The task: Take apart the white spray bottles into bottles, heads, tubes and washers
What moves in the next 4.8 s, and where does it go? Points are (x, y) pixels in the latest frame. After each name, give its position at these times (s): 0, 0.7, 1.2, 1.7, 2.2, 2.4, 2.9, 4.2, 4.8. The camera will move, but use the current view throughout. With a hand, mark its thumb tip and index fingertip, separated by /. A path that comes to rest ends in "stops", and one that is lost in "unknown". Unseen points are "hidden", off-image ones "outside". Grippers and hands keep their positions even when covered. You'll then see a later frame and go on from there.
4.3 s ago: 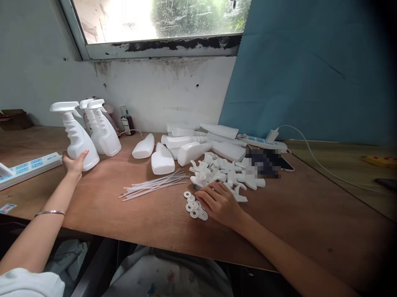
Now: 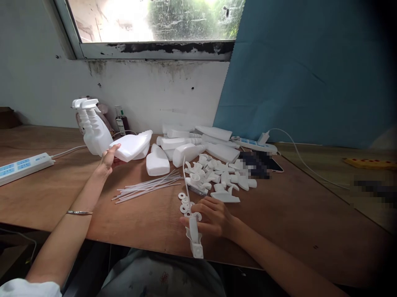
white plastic bottle: (131, 146) (107, 170) (113, 172) (120, 173) (136, 133) (148, 133) (151, 136) (146, 137) (146, 137)
white trigger spray head: (195, 237) (194, 239) (188, 238) (187, 238) (187, 238) (187, 240) (187, 231) (171, 218) (169, 219)
thin white dip tube: (185, 181) (186, 178) (190, 178) (194, 187) (195, 188) (196, 187) (199, 187) (219, 201) (212, 203)
left hand: (120, 146)/(120, 146) (92, 170)/(94, 167) unknown
right hand: (188, 220)/(182, 219) (185, 220)/(188, 213) (187, 218)/(183, 218) (186, 217)/(184, 219) (187, 218)/(182, 217) (188, 219)/(183, 218) (193, 217)/(189, 216) (176, 230)/(186, 223) (181, 223)/(181, 219)

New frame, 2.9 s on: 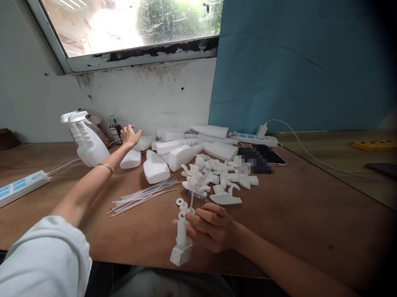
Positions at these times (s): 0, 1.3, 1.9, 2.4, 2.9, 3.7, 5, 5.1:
white trigger spray head: (182, 244) (165, 230) (163, 231) (146, 222) (151, 229) (164, 201) (166, 190) (168, 193)
thin white dip tube: (193, 193) (215, 206) (207, 210) (177, 197) (122, 197) hidden hidden hidden
white ring washer: hidden hidden hidden hidden (148, 231) (159, 200) (163, 189) (165, 192)
small clear-handled screwdriver: (200, 196) (200, 196) (200, 196) hidden hidden (192, 194) (183, 209) (184, 208)
left hand: (142, 132)/(136, 128) (158, 237)/(179, 236) (154, 232)/(179, 236) (138, 223)/(161, 242) (143, 250)/(177, 242) (171, 220)/(179, 203) (176, 195)/(174, 191) (177, 198)/(176, 196)
right hand: (188, 227)/(184, 227) (171, 243)/(182, 234) (176, 235)/(176, 230) (180, 200)/(174, 198) (130, 188)/(122, 183) (202, 199)/(202, 203) (185, 213)/(183, 224) (184, 213)/(183, 223)

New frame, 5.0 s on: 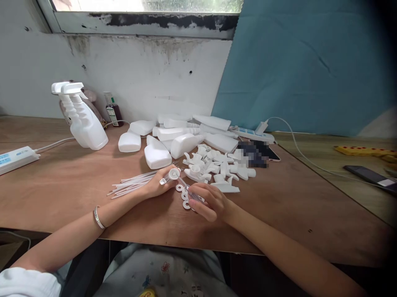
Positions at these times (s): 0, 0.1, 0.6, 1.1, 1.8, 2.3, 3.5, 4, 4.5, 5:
white trigger spray head: (171, 176) (173, 179) (175, 183) (175, 181) (174, 186) (175, 187) (176, 186) (169, 171) (239, 149) (269, 181)
white ring washer: (174, 173) (176, 176) (178, 181) (178, 180) (178, 185) (178, 186) (180, 189) (177, 206) stops
small clear-handled screwdriver: (192, 194) (193, 193) (195, 188) (201, 174) (203, 172) (202, 169) (200, 173) (199, 179) (199, 209) (198, 208)
left hand: (181, 180)/(179, 177) (183, 184)/(181, 181) (183, 188)/(182, 186) (182, 187)/(181, 185) (182, 191)/(183, 189) (180, 194)/(180, 191) (169, 187)/(181, 180) (173, 173)/(174, 167) (242, 158)/(237, 150) (265, 184)/(265, 175)
right hand: (194, 197)/(193, 208) (192, 198)/(193, 207) (191, 191)/(195, 201) (197, 177)/(208, 171) (197, 175)/(210, 166) (198, 169)/(211, 161) (195, 172)/(206, 162) (194, 183)/(198, 176) (192, 211)/(190, 206) (192, 210)/(190, 207)

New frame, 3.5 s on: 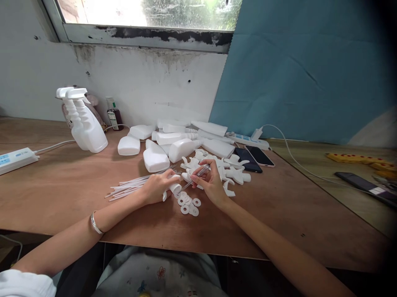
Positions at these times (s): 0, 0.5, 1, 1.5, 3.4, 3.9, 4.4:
white trigger spray head: (173, 189) (167, 174) (229, 154) (259, 185) (246, 182) stops
white ring washer: (177, 192) (175, 209) stops
small clear-handled screwdriver: (197, 177) (195, 183) (195, 211) (193, 210) (177, 212) (171, 199) (171, 190)
white plastic bottle: (94, 133) (94, 133) (94, 133) (94, 133) (93, 134) (104, 127) (119, 117)
white trigger spray head: (77, 93) (77, 93) (77, 93) (77, 93) (74, 95) (78, 77) (84, 47)
left hand: (166, 190)/(178, 184) (171, 176)/(171, 170) (235, 163)/(231, 155) (258, 188)/(259, 179) (98, 144)/(93, 143) unknown
right hand: (192, 175)/(202, 166) (190, 186)/(194, 179) (188, 212)/(186, 208) (188, 212)/(186, 208) (174, 209)/(173, 211) (176, 196)/(170, 193) (176, 193)/(171, 187)

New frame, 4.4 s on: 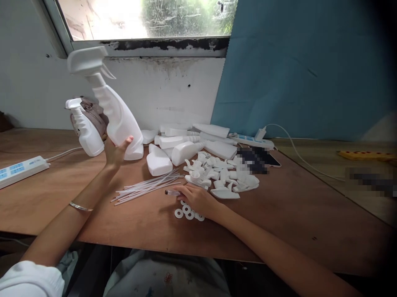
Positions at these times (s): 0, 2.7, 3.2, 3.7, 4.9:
white plastic bottle: (123, 125) (139, 179) (128, 137) hidden (157, 155)
white trigger spray head: (91, 64) (193, 267) (187, 265) (184, 259) (180, 250)
thin white dip tube: hidden (185, 221) (181, 182) (185, 189) (186, 187)
left hand: (132, 137)/(124, 134) (125, 152)/(132, 159) (113, 140)/(124, 145) unknown
right hand: (179, 196)/(174, 191) (185, 234)/(194, 242) (183, 231)/(189, 239) (183, 227)/(184, 237) (185, 228)/(176, 227)

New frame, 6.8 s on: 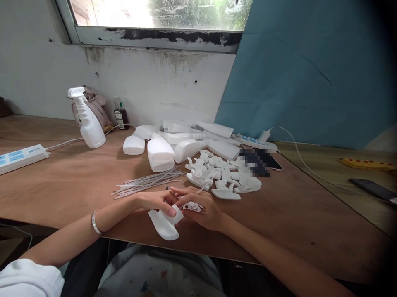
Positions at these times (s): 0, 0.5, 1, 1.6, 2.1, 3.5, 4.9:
small clear-handled screwdriver: (174, 189) (174, 189) (174, 189) (174, 189) (174, 189) (175, 193) (192, 178)
white trigger spray head: (166, 222) (166, 223) (161, 227) (159, 230) (158, 231) (158, 230) (170, 194)
thin white dip tube: (198, 192) (206, 194) (206, 194) (200, 191) (197, 198) hidden hidden
left hand: (177, 216)/(179, 222) (180, 221)/(176, 219) (176, 230)/(175, 226) (165, 240)/(171, 237) (170, 239)/(173, 237) (170, 238)/(173, 238) (170, 209)/(180, 196)
right hand: (181, 212)/(177, 208) (178, 213)/(177, 213) (177, 214)/(177, 220) (173, 225)/(176, 226) (178, 227)/(190, 218) (187, 186)/(183, 179) (194, 185)/(193, 172)

